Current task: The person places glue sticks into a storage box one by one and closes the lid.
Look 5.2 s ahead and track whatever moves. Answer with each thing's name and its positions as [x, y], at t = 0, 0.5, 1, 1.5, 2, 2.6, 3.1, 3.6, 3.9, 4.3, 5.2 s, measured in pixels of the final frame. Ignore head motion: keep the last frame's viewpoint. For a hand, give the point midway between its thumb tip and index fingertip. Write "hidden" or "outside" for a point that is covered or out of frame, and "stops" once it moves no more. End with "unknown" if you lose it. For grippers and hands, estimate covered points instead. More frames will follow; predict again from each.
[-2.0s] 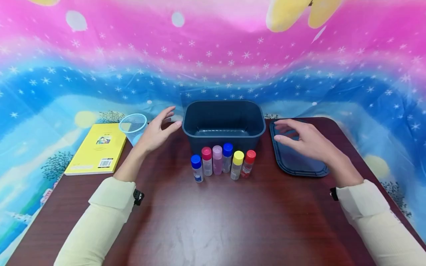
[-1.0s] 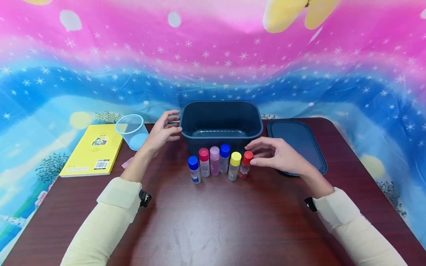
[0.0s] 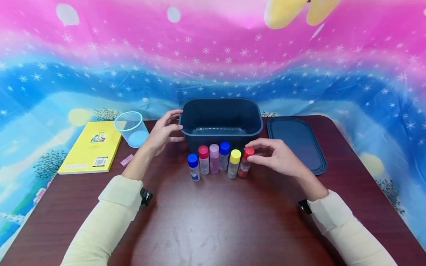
red-capped glue stick with red label: [246, 162] [253, 149] [253, 132] [248, 123] [245, 110] [239, 111] [233, 111] [231, 114] [227, 117] stops
right hand: [250, 153] [260, 137] [263, 118] [260, 109] [257, 97] [246, 97] [237, 98] [233, 103] [230, 106] stops

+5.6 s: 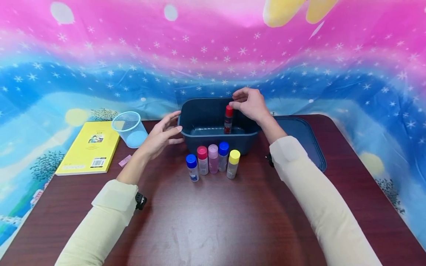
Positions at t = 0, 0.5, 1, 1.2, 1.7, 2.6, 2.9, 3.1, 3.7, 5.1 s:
yellow-capped glue stick: [233, 164] [233, 164] [233, 164] [233, 164] [233, 164] [233, 165] [232, 164] [233, 164] [239, 154] [250, 122]
right hand: [234, 99] [238, 101] [241, 111] [243, 115] [244, 127] [237, 153] [234, 158] [234, 158] [244, 142] [264, 106]

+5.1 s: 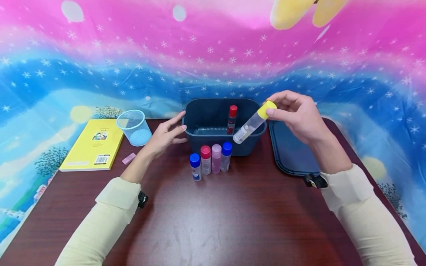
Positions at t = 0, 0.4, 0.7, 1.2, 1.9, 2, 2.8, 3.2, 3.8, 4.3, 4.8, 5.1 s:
yellow-capped glue stick: [254, 123] [252, 114] [249, 110] [239, 115] [236, 118] [236, 118] [235, 124] stops
right hand: [270, 107] [270, 98] [264, 95] [248, 100] [241, 106] [241, 106] [235, 116] [235, 118] [236, 114] [238, 112] [238, 118] [236, 123]

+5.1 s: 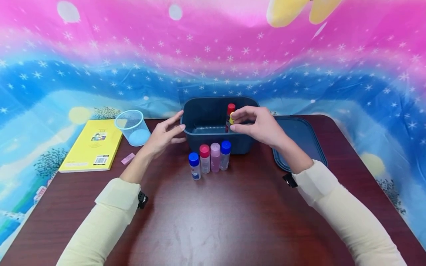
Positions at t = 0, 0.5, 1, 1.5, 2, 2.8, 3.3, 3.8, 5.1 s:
blue-capped clear glue stick: [225, 156] [225, 156] [225, 156] [225, 156] [227, 151] [235, 128] [224, 111] [214, 111] [202, 119]
right hand: [234, 122] [230, 135] [228, 145] [226, 148] [229, 142] [243, 113] [234, 95] [219, 98] [201, 109]

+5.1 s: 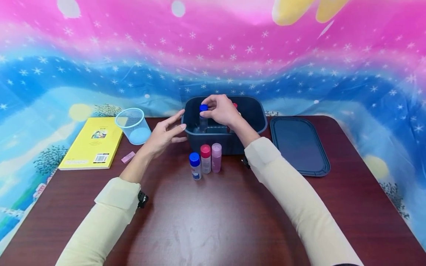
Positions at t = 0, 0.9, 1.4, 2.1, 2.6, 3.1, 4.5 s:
right hand: [203, 108] [204, 108] [205, 104] [212, 105] [217, 110] [218, 123] [217, 150]

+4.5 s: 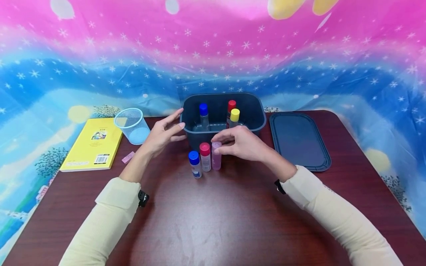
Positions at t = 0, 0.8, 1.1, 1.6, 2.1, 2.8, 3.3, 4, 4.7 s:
translucent pink glue stick: [216, 156] [222, 147] [225, 140] [227, 128] [226, 112] [218, 112] [219, 112] [216, 115] [215, 118]
right hand: [215, 148] [224, 134] [230, 125] [237, 112] [239, 96] [226, 96] [221, 98] [214, 102] [213, 106]

